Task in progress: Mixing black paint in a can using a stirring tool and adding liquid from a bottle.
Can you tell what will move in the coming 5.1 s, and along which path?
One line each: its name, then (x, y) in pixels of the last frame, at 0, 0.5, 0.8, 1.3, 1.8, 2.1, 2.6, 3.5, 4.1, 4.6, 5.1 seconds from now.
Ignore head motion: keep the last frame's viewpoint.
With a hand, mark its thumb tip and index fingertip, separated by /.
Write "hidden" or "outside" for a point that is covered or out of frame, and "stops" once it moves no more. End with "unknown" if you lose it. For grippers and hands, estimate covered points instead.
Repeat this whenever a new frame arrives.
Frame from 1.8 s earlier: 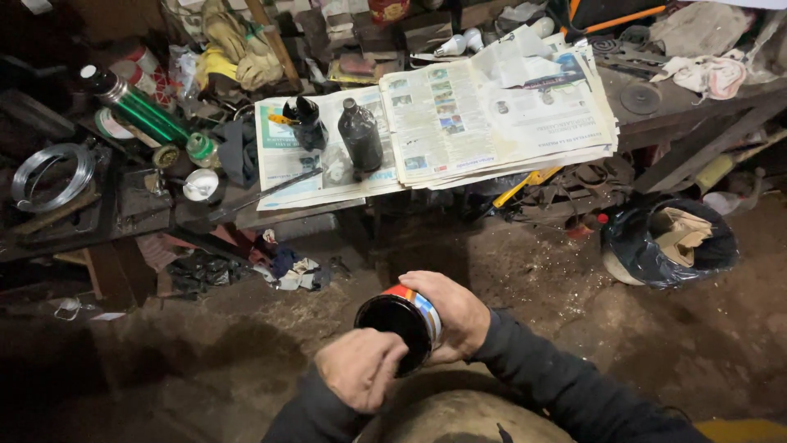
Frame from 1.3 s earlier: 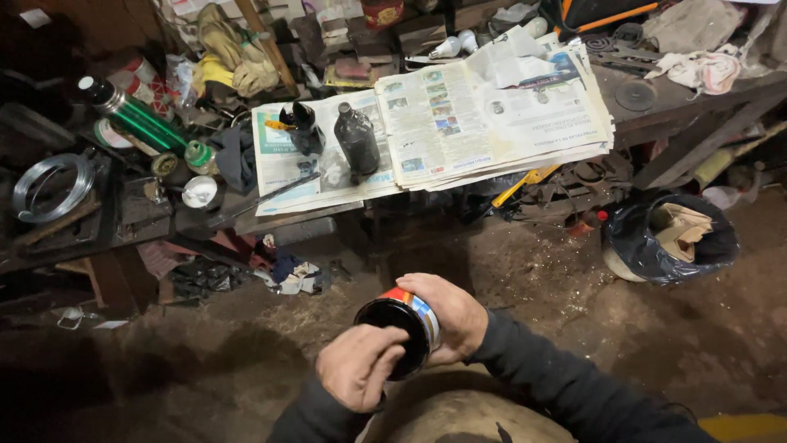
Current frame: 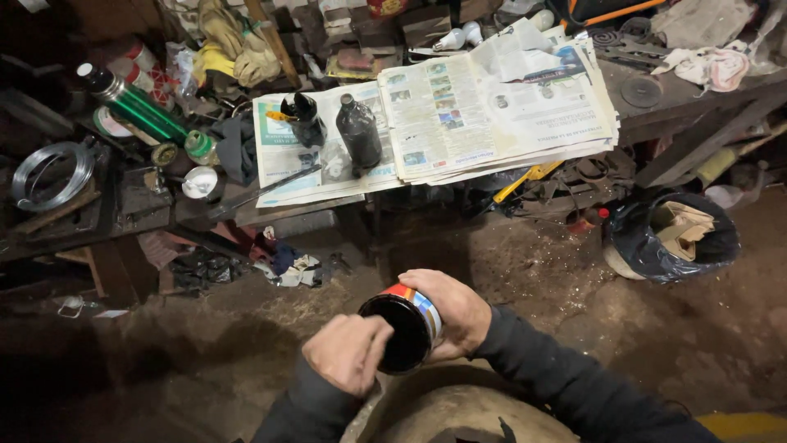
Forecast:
left hand: (390, 336)/(390, 327) (394, 339)/(395, 332) (395, 340)/(395, 332) (388, 330)/(384, 318) (398, 341)/(397, 333) (396, 341)/(395, 334) (384, 334)/(385, 326) (393, 335)/(393, 328) (403, 339)/(401, 334) (405, 342)/(404, 331) (401, 335)/(399, 325)

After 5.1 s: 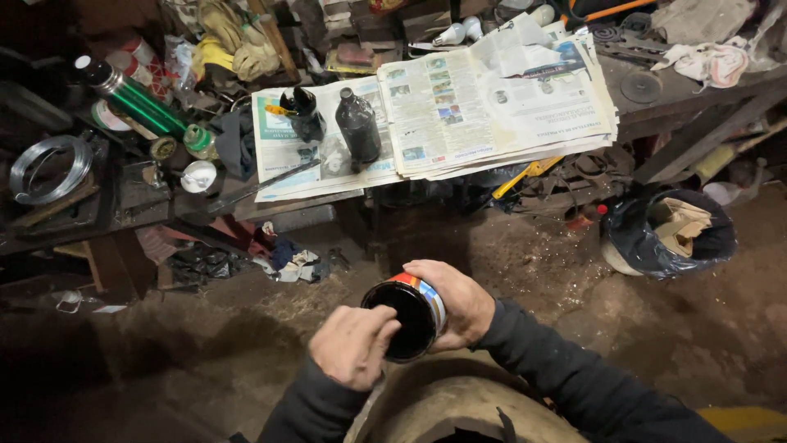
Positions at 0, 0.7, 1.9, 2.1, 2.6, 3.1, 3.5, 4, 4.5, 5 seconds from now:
open can of black paint: (403, 316) (441, 315) (448, 337) (446, 338) (450, 336) (452, 341) (452, 339) (445, 301) (465, 237) (457, 228)
dark plastic bottle: (358, 127) (358, 127) (358, 127) (358, 127) (358, 127) (358, 127) (358, 127) (358, 127) (358, 127) (305, 136)
thin stirring tool: hidden (422, 331) (441, 340) (435, 336) (444, 337) (447, 336) (439, 333) (416, 293) hidden hidden
left hand: (394, 325)/(392, 315) (412, 336)/(408, 327) (428, 342)/(428, 336) (424, 341)/(423, 332) (435, 342)/(432, 336) (438, 341)/(433, 337) (430, 340)/(423, 333) (413, 300)/(410, 291) (320, 146)/(294, 125) (341, 159)/(316, 153)
right hand: (416, 344)/(409, 267) (444, 354)/(444, 284) (454, 384)/(448, 307) (453, 385)/(447, 307) (456, 384)/(451, 308) (455, 385)/(448, 306) (452, 380)/(449, 304) (447, 343)/(441, 273) (451, 282)/(455, 234) (443, 271)/(452, 220)

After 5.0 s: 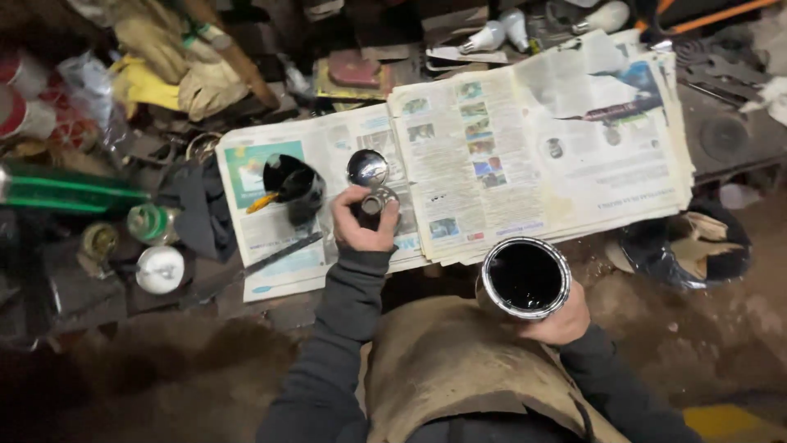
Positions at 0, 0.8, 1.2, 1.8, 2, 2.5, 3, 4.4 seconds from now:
open can of black paint: (525, 278) (532, 272) (534, 270) (499, 281) (505, 285) (513, 284) (505, 281) (495, 279)
dark plastic bottle: (375, 209) (379, 218) (379, 218) (390, 244) (400, 242) (416, 234) stops
left hand: (391, 203)/(362, 197) (382, 196)/(356, 197) (372, 252)/(346, 228) (400, 248)/(369, 217) (405, 246)/(404, 220) (422, 241)/(443, 225) (422, 236)/(441, 221) (416, 247)/(393, 205)
right hand: (511, 327)/(519, 268) (531, 317)/(529, 262) (533, 316)/(532, 261) (496, 318)/(509, 245) (500, 325)/(505, 248) (506, 323)/(505, 247) (498, 321)/(499, 244) (489, 319)/(504, 240)

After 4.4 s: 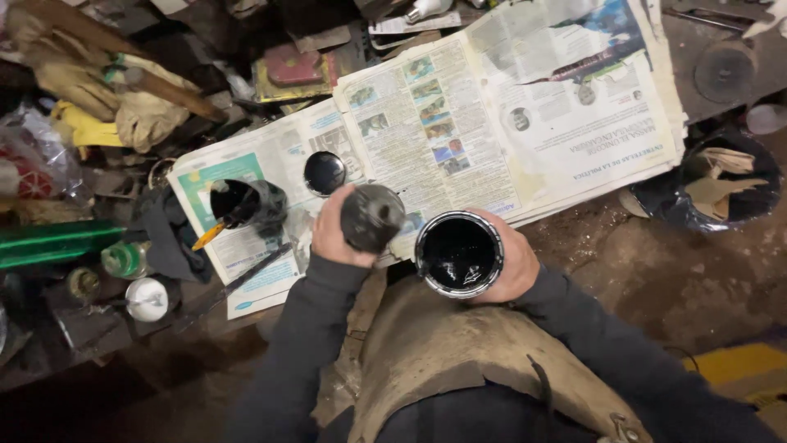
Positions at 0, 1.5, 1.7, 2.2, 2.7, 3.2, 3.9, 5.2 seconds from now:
open can of black paint: (460, 255) (431, 271) (433, 268) (426, 273) (436, 270) (429, 281) (397, 282) (372, 300)
dark plastic bottle: (370, 218) (162, 114) stops
left hand: (383, 227)/(351, 186) (415, 279)/(412, 266) (416, 290)/(413, 282) (409, 289)/(405, 274) (422, 296)/(421, 287) (412, 287)/(414, 281) (384, 266)/(387, 262) (360, 263)/(368, 257)
right hand: (458, 297)/(465, 213) (427, 297)/(430, 222) (429, 293)/(435, 217) (433, 286)/(436, 224) (439, 284)/(452, 221) (434, 292)/(460, 237) (395, 296)/(446, 254) (369, 317)/(421, 275)

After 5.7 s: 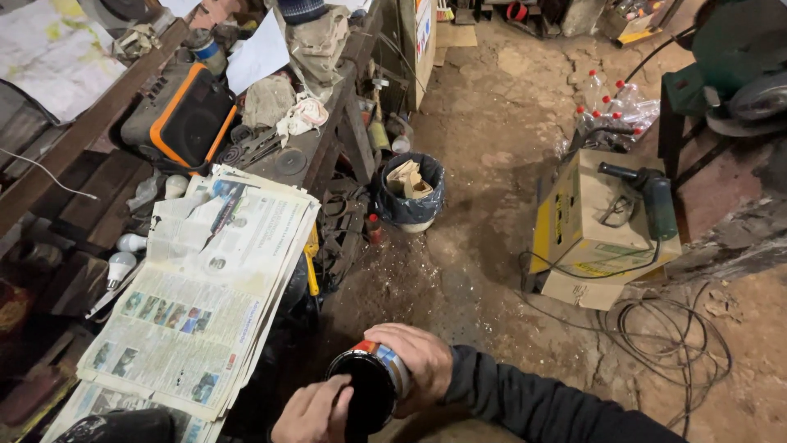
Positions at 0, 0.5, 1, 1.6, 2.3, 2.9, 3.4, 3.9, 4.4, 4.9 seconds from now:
left hand: (351, 389)/(348, 382) (361, 396)/(357, 388) (364, 398)/(362, 390) (362, 392)/(360, 384) (360, 401)/(358, 392) (383, 415)/(383, 403) (365, 403)/(368, 390) (381, 407)/(379, 399) (370, 400)/(368, 394) (373, 404)/(373, 391)

